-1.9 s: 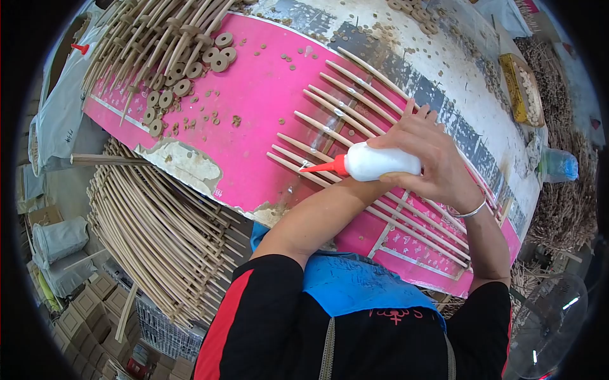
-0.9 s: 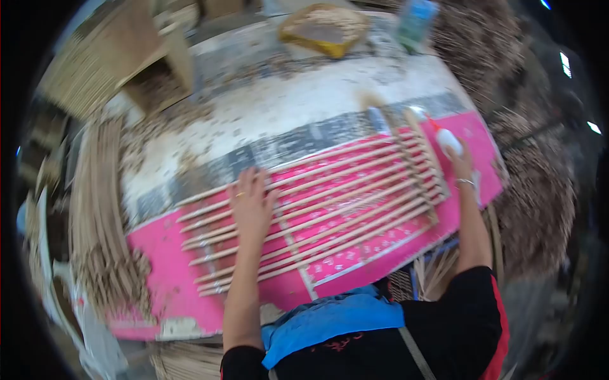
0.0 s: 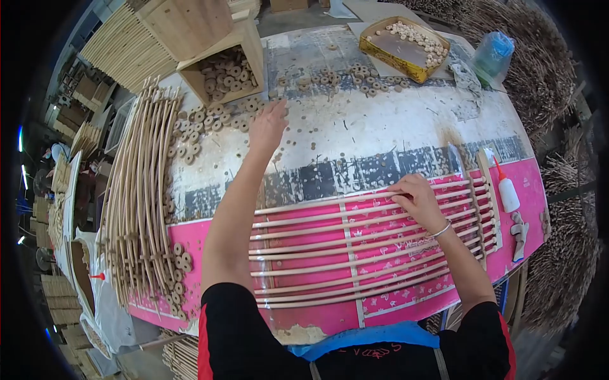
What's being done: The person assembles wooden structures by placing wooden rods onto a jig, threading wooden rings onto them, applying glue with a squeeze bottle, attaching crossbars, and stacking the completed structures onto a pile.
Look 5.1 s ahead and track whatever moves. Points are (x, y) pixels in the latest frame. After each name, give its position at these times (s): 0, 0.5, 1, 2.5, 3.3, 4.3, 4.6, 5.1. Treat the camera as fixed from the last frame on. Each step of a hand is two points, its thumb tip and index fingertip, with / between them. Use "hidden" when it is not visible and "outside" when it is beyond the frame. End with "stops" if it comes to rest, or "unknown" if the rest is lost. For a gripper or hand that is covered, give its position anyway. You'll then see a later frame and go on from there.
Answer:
curved wooden rod: (347, 199) (344, 191) (334, 178) (354, 177) (346, 179) (345, 171) stops
wooden ring: hidden hidden (217, 192) (248, 195) (260, 190) stops
wooden ring: hidden hidden hidden hidden hidden (205, 217) (207, 226) (222, 221)
left hand: (286, 124)/(283, 101) (220, 143)/(222, 139) (208, 193)/(217, 188) (246, 204)/(238, 180) (260, 200)/(255, 179) (208, 219)/(203, 208) (203, 233)/(202, 224) (216, 227)/(227, 216)
right hand: (395, 197)/(393, 191) (399, 189)/(398, 184) (398, 182)/(396, 177) (389, 180)/(390, 176) (389, 179)/(390, 172) (387, 217)/(383, 205) (379, 209)/(379, 203) (384, 210)/(381, 205)

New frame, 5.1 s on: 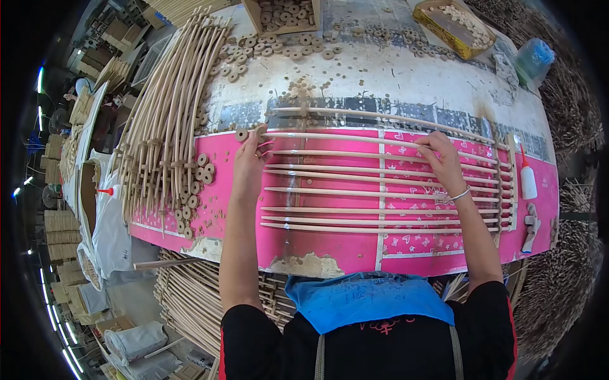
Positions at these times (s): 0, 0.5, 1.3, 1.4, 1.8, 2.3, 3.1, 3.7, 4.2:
curved wooden rod: (383, 141) (379, 132) (395, 133) (391, 134) (386, 134) (386, 130) stops
wooden ring: (261, 130) (283, 125) (291, 129) (291, 129) (297, 127) (302, 123) stops
wooden ring: (242, 136) (242, 136) (242, 136) (242, 136) (242, 136) (242, 136) (251, 141) (276, 139) (288, 140)
left hand: (254, 133)/(266, 127) (281, 125)/(285, 125) (271, 132)/(269, 134) (273, 133)/(267, 123) (294, 137)/(295, 118) (300, 134)/(300, 114) (251, 143)/(247, 132) (270, 139)/(264, 128) (280, 139)/(247, 125)
right hand: (421, 149)/(420, 144) (424, 141)/(425, 134) (420, 137)/(421, 137) (418, 138)/(419, 139) (415, 141)/(418, 136) (415, 135)/(418, 133) (415, 157)/(415, 151) stops

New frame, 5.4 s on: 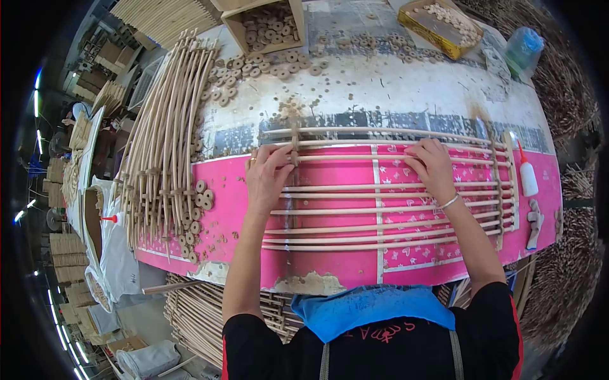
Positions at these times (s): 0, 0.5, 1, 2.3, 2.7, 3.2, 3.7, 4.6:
curved wooden rod: (378, 186) (378, 186) (378, 186) (377, 186) (375, 178) (376, 179) (371, 175) (377, 171)
wooden ring: hidden hidden hidden (229, 187) (233, 192) (258, 190) (271, 187) (293, 179)
left hand: (287, 165)/(288, 147) (292, 79)/(283, 59) (290, 79)/(283, 68) (232, 192)/(227, 180) (235, 191)/(236, 184) (251, 188)/(257, 181) (263, 186)/(269, 179) (252, 186)/(237, 173)
right hand: (408, 161)/(411, 154) (424, 164)/(424, 153) (425, 166)/(423, 155) (408, 185)/(406, 175) (405, 187)/(405, 182) (409, 188)/(407, 182) (405, 181)/(407, 177) (405, 178)/(408, 173)

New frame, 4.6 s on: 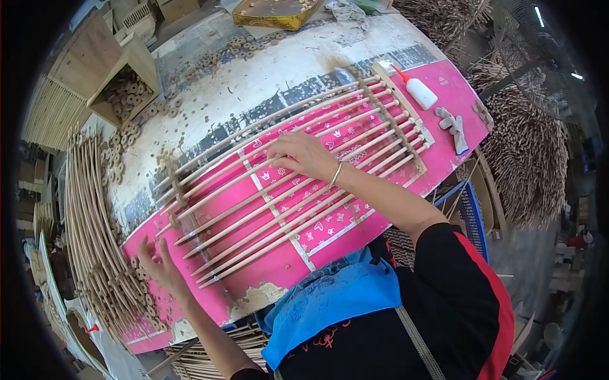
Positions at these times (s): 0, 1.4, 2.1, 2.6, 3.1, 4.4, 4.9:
curved wooden rod: (268, 189) (261, 192) (253, 190) (247, 191) (260, 183) (252, 190) (252, 190)
curved wooden rod: (276, 201) (276, 201) (276, 201) (276, 201) (276, 201) (269, 203) (263, 204)
wooden ring: hidden (146, 257) (159, 246) (174, 237) (184, 233) stops
wooden ring: (153, 265) (153, 265) (153, 265) (153, 265) (153, 265) (153, 267) (167, 261)
left hand: (160, 241)/(146, 236) (153, 253)/(143, 245) (159, 247)/(158, 236) (173, 239)/(148, 236) (182, 233)/(156, 227) (158, 265)/(146, 256) (166, 264)/(167, 253)
right hand: (273, 164)/(275, 157) (284, 184)/(283, 177) (285, 178)/(282, 172) (277, 178)/(276, 173) (279, 175)/(282, 168) (292, 192)/(290, 181) (295, 190)/(290, 185)

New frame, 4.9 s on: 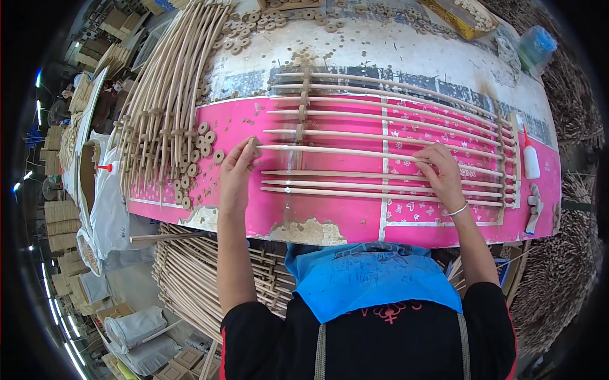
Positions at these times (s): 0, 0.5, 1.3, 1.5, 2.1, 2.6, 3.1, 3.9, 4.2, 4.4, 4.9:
curved wooden rod: (384, 176) (384, 176) (384, 176) (384, 176) (384, 176) (385, 177) (381, 166) stops
wooden ring: (253, 143) (269, 145) (287, 147) (296, 145) stops
wooden ring: (219, 157) (219, 157) (219, 157) (219, 157) (219, 157) (224, 157) (251, 160) (277, 159) (277, 158) (278, 159) (269, 160)
left hand: (248, 146)/(253, 138) (265, 145)/(251, 132) (282, 149)/(244, 134) (280, 157)/(273, 131) (279, 156)/(269, 133) (227, 160)/(221, 148) (244, 162)/(251, 155) (272, 159)/(254, 145) (273, 159)/(253, 146) (274, 159)/(254, 145) (259, 160)/(262, 146)
right hand: (420, 163)/(420, 156) (417, 161)/(417, 154) (415, 161)/(417, 156) (416, 161)/(418, 155) (421, 155)/(424, 148) (408, 180)/(410, 174) (412, 175)/(414, 167) (409, 171)/(409, 163) (409, 166)/(411, 165) (405, 170)/(409, 166) (409, 175)/(412, 164)

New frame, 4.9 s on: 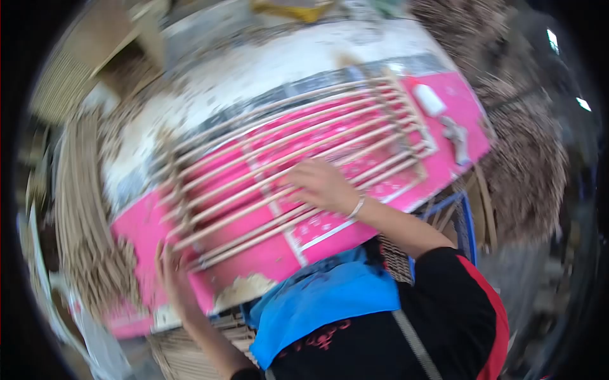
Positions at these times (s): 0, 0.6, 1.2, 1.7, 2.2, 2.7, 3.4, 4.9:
white glue bottle with red nozzle: (428, 100) (428, 97) (229, 214) (200, 236) (202, 237) (410, 90) (413, 108) (413, 108)
curved wooden rod: (271, 199) (277, 194) (224, 220) (267, 200) (275, 197) (276, 193) (263, 199) (269, 198)
wooden ring: (174, 249) (174, 243) (169, 251) (167, 255) (169, 253) (173, 245) (169, 246) (191, 241)
left hand: (166, 254)/(165, 239) (167, 250)/(165, 238) (169, 249)/(169, 241) (167, 250)/(168, 243) (169, 250)/(170, 243) (168, 251)/(168, 239) (166, 249)/(162, 237) (197, 247)/(186, 234)
right hand: (290, 198)/(288, 186) (425, 105)/(440, 99) (249, 219)/(235, 187) (226, 233)/(208, 209) (234, 230)/(215, 206) (410, 99)/(420, 91) (309, 184)/(302, 170) (306, 184)/(308, 177)

